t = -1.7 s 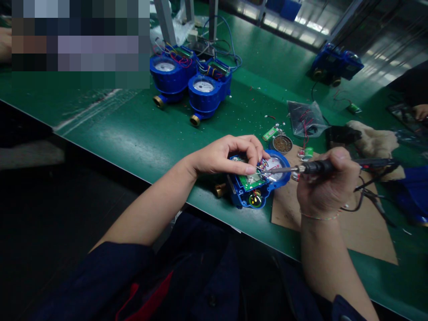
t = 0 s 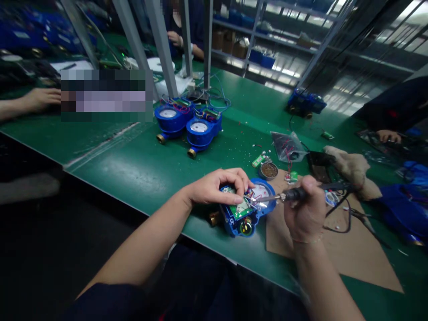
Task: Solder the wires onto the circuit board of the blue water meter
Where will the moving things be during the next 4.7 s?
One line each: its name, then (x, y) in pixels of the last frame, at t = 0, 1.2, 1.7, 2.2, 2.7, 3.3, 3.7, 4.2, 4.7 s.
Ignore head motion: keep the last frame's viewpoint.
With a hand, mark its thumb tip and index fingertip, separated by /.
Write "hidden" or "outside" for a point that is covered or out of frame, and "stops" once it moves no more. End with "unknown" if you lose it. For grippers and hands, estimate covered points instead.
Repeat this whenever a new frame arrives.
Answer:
black soldering iron: (296, 193) (346, 162) (335, 161) stops
blue water meter: (247, 206) (259, 207) (257, 207) (266, 211) (266, 213) (267, 215) (250, 206) (251, 199) (255, 205)
left hand: (242, 208)/(241, 201) (249, 205)/(244, 202) (251, 195)/(249, 195) (265, 191)/(261, 189) (268, 197)/(263, 194) (263, 193)/(267, 184) (252, 244)/(221, 200) (235, 208)/(244, 182) (244, 199)/(258, 180)
right hand: (305, 182)/(304, 192) (343, 155)/(348, 160) (350, 200)/(352, 193) (270, 214)/(268, 212) (280, 209)/(272, 204) (284, 207)/(276, 201) (281, 186)/(265, 177) (286, 228)/(282, 206) (313, 224)/(302, 213)

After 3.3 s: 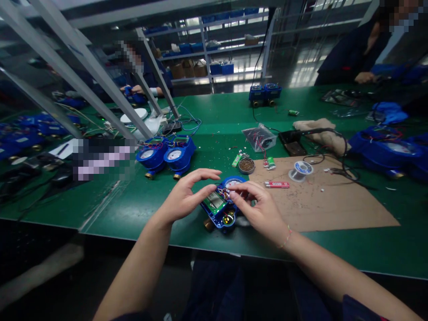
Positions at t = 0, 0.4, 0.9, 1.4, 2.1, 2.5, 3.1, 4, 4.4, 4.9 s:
blue water meter: (224, 204) (226, 202) (227, 196) (240, 199) (240, 197) (240, 197) (214, 202) (218, 202) stops
red lighter: (277, 185) (277, 185) (277, 185) (277, 185) (257, 220) (201, 215) (190, 221) stops
left hand: (215, 189)/(219, 181) (235, 232)/(198, 206) (216, 208)/(220, 184) (223, 198)/(233, 178) (226, 234)/(222, 207) (196, 216)/(205, 209) (176, 210)/(190, 224) (196, 210)/(193, 218) stops
right hand: (233, 194)/(230, 191) (241, 176)/(231, 174) (247, 208)/(248, 192) (274, 197)/(269, 191) (272, 231)/(267, 217) (251, 210)/(260, 190) (222, 204)/(219, 185) (226, 204)/(221, 183) stops

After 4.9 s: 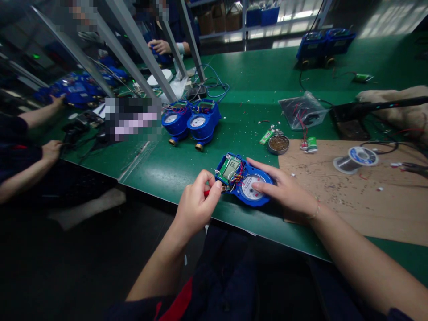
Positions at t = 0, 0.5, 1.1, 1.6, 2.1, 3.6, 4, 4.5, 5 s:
blue water meter: (243, 180) (243, 180) (243, 180) (243, 181) (243, 181) (243, 180) (266, 175) (262, 184) (167, 184)
red lighter: (209, 192) (208, 190) (207, 188) (207, 188) (208, 190) (205, 169) (220, 139) (253, 127) (253, 127)
left hand: (220, 182)/(214, 190) (219, 181)/(213, 189) (218, 178)/(213, 186) (218, 177)/(212, 186) (219, 181)/(213, 189) (201, 161)/(203, 173) (219, 123)/(228, 132) (195, 156)/(203, 153) (190, 199)/(156, 191)
right hand: (253, 186)/(248, 160) (251, 185)/(247, 160) (251, 185)/(247, 160) (251, 186)/(248, 160) (251, 186)/(246, 161) (252, 184)/(248, 159) (270, 174)/(263, 160) (260, 193)/(254, 176) (167, 194)/(189, 177)

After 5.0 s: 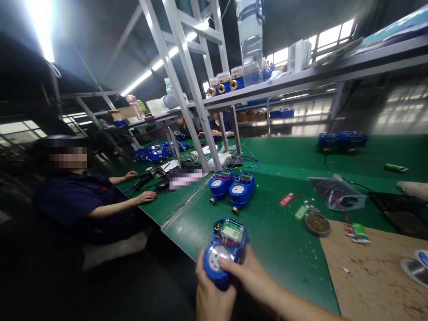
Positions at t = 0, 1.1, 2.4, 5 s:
blue water meter: (225, 251) (163, 190) (145, 181) (145, 181)
blue water meter: (220, 185) (220, 185) (156, 192) hidden
left hand: (229, 271)/(201, 252) (174, 197)/(151, 194) (164, 201)/(145, 200) unknown
right hand: (221, 261)/(231, 244) (244, 187)/(252, 193) (240, 190)/(252, 188) unknown

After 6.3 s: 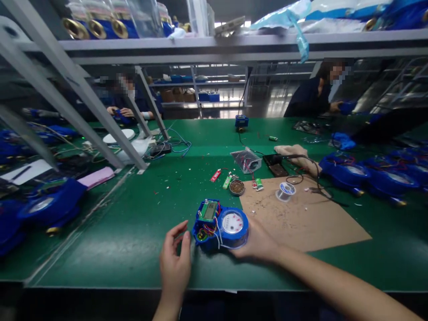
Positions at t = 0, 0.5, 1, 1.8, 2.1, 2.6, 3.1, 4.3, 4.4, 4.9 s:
small black heat-shrink tube: hidden hidden (180, 177) (175, 177) (182, 178) (225, 187) (244, 193) (231, 221) (230, 223) (228, 227)
left hand: (187, 234)/(184, 224) (190, 234)/(193, 216) (190, 235)/(192, 215) (190, 236)/(191, 216) (191, 239)/(190, 218) (194, 259)/(183, 239) (226, 258)/(232, 250) (229, 236)/(232, 231) (229, 236)/(231, 232) (229, 237)/(230, 236)
right hand: (229, 252)/(227, 218) (244, 237)/(237, 202) (184, 176)/(184, 173) (179, 175)/(182, 173) (183, 178)/(184, 177) (226, 186)/(227, 183) (248, 190)/(246, 188) (235, 214)/(234, 211) (233, 218)/(233, 214) (232, 224)/(231, 219)

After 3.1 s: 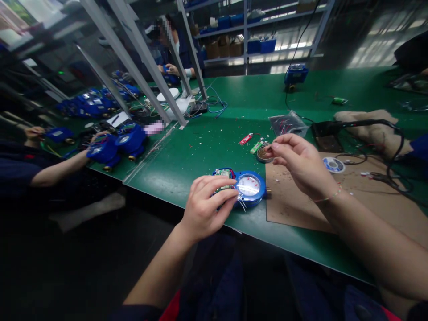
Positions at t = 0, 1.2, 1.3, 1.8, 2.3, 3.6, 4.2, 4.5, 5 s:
small black heat-shrink tube: (267, 148) (246, 172) (244, 174) (241, 176) (240, 184) (237, 189) (238, 184) (235, 183) (234, 185)
left hand: (233, 199)/(239, 194) (240, 184)/(244, 181) (240, 184)/(243, 183) (239, 184)/(242, 185) (242, 188)/(234, 174) (235, 191)/(235, 185) (238, 188)/(241, 187) (235, 187)/(239, 183) (227, 202)/(233, 188)
right hand: (271, 144)/(271, 145) (250, 166)/(251, 165) (248, 169)/(249, 168) (244, 173)/(246, 171) (242, 185)/(241, 181) (243, 197)/(240, 183) (244, 188)/(242, 186) (241, 187)/(237, 184) (250, 192)/(241, 185)

